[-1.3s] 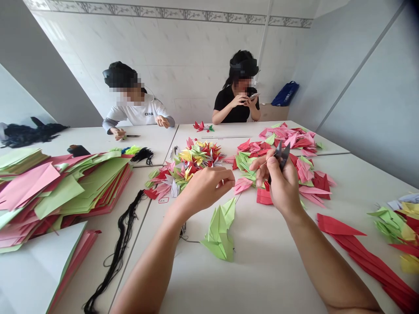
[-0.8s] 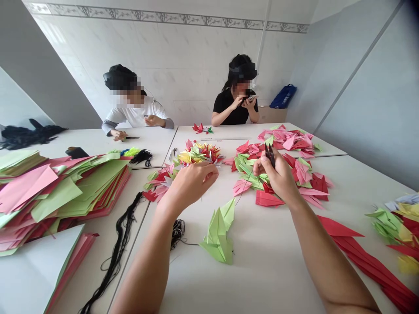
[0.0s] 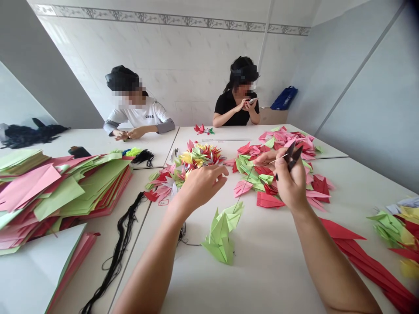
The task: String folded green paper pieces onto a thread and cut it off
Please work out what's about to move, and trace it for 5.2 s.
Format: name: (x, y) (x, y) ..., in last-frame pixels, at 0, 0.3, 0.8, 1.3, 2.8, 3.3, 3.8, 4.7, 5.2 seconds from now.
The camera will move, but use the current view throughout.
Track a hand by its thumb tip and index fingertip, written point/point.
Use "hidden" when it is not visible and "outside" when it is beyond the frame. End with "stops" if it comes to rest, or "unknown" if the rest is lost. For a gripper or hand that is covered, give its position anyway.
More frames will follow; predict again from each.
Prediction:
black thread snips: (290, 160) (267, 161) hidden hidden hidden hidden hidden (268, 240) (268, 239)
folded green paper piece: hidden hidden hidden hidden hidden hidden hidden (298, 195) (288, 182)
left hand: (224, 177)/(226, 179) (224, 178)/(225, 182) (220, 177)/(220, 182) (216, 175)/(215, 183) (224, 180)/(224, 192) (225, 179)/(224, 191) (227, 179)/(224, 192) (214, 164)/(221, 161) (212, 165)/(219, 165)
right hand: (277, 157)/(275, 161) (258, 160)/(259, 165) (250, 178)/(251, 181) (249, 182)/(250, 187) unknown

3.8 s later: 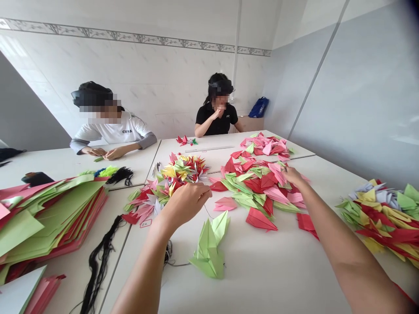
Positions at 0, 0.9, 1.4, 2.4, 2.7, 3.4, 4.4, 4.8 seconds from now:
folded green paper piece: hidden (277, 197) (267, 186) (219, 169) (223, 165) (223, 165) (225, 164) (227, 168)
left hand: (209, 191)/(209, 204) (195, 177)/(202, 174) (193, 179)/(200, 178) (204, 182)/(211, 187) (204, 191)/(218, 189) (206, 190)/(218, 189) (205, 188)/(216, 188) (207, 188)/(215, 195)
right hand: (274, 166)/(277, 164) (254, 229)/(251, 230) (265, 184)/(261, 178) (220, 169)/(217, 171) (228, 162)/(224, 164) (228, 162)/(223, 161) (240, 158)/(225, 163) (230, 169)/(227, 177)

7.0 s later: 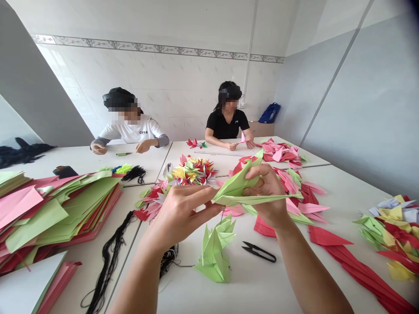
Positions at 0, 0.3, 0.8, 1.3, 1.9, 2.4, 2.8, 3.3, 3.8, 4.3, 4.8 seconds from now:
black thread snips: (260, 252) (260, 252) (260, 252) (260, 252) (260, 252) (260, 252) (260, 252) (256, 246) (273, 196) (247, 196) (240, 193)
folded green paper piece: (240, 188) (239, 192) (240, 192) (234, 189) (236, 188) (233, 185) (227, 175) (228, 185) (228, 186) (223, 186) (222, 184)
left hand: (222, 203)/(219, 204) (225, 210)/(219, 213) (225, 210)/(222, 214) (219, 204)/(220, 214) (218, 202)/(218, 212) (218, 198)/(214, 204) (207, 188)/(199, 198) (205, 193)/(193, 203) (204, 192)/(196, 202) (203, 193)/(200, 201) (204, 193)/(201, 202)
right hand: (243, 191)/(249, 182) (241, 194)/(247, 184) (241, 198)/(243, 181) (235, 190)/(231, 177) (235, 194)/(237, 176) (234, 193)/(240, 181) (264, 173)/(270, 161) (264, 250)/(254, 241) (280, 199)/(263, 193) (250, 199)/(240, 199) (241, 199)/(236, 191)

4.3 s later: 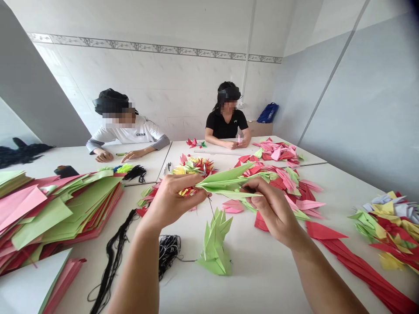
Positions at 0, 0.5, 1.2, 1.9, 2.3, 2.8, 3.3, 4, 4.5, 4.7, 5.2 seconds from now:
black thread snips: (249, 188) (242, 187) (242, 186) (241, 186) (244, 187) (246, 187) (276, 214) (265, 213) (265, 211) (265, 214) (274, 209)
folded green paper piece: (225, 182) (224, 180) (225, 180) (227, 180) (228, 181) (229, 182) (231, 185) (231, 188) (234, 190) stops
left hand: (206, 189)/(203, 196) (207, 189)/(204, 197) (209, 189)/(205, 198) (209, 189)/(202, 200) (214, 193)/(212, 200) (214, 194)/(213, 199) (209, 191)/(206, 200) (212, 194)/(212, 202) (213, 194)/(208, 204) (213, 195)/(208, 204) (216, 197)/(210, 206)
right hand: (251, 194)/(241, 194) (242, 194)/(237, 187) (243, 192)/(238, 187) (244, 192)/(239, 187) (246, 193)/(243, 187) (249, 191)/(245, 186) (255, 197)/(259, 200) (240, 198)/(236, 186) (238, 200)/(238, 197) (241, 200)/(242, 199) (242, 198)/(245, 201)

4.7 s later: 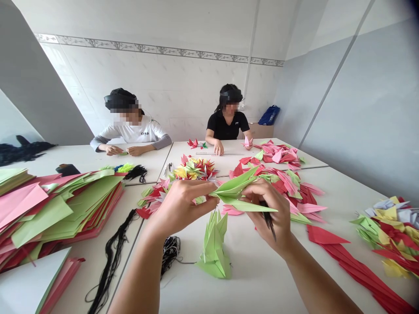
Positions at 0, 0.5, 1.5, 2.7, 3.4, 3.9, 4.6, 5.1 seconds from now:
black thread snips: (268, 217) (277, 212) (268, 206) (268, 203) (272, 205) (272, 206) (270, 205) (268, 203)
left hand: (215, 196)/(210, 206) (218, 198)/(212, 208) (217, 199)/(215, 207) (216, 197)/(213, 205) (221, 197)/(218, 205) (220, 196)/(216, 207) (220, 199)/(221, 206) (219, 199)/(213, 209)
right hand: (243, 202)/(244, 201) (244, 200)/(247, 203) (245, 196)/(246, 200) (242, 198)/(246, 197) (247, 193)/(250, 197) (252, 190)/(249, 195) (248, 193)/(249, 196) (247, 196)/(250, 199)

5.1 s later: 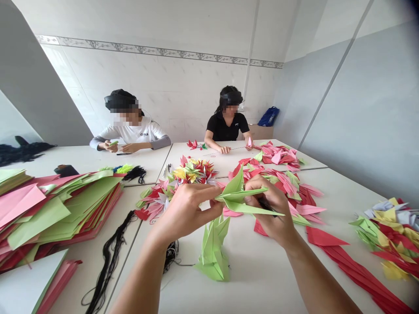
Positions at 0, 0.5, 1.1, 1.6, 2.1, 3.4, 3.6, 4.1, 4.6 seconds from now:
black thread snips: (266, 204) (267, 202) (277, 197) (343, 176) (363, 176) (337, 137) (314, 139) (268, 142) (251, 153)
folded green paper piece: (237, 194) (238, 193) (239, 191) (235, 189) (233, 176) (246, 204) (247, 207) (238, 215) (228, 217)
bunch of green paper pieces on a thread: (213, 251) (213, 251) (213, 251) (214, 223) (226, 226) outside outside (254, 278) (252, 252)
left hand: (217, 200)/(211, 210) (219, 201)/(213, 210) (219, 199)/(215, 208) (213, 196)/(202, 203) (219, 188)/(215, 201) (238, 217)/(240, 223) (237, 223)/(241, 224) (241, 230)/(237, 224) (225, 230)/(221, 223)
right hand: (245, 197)/(248, 201) (248, 195)/(250, 200) (250, 187)/(252, 190) (319, 157)/(314, 164) (338, 158)/(333, 162) (312, 129)/(301, 144) (292, 134)/(285, 145) (245, 137)/(258, 143) (234, 156)/(240, 162)

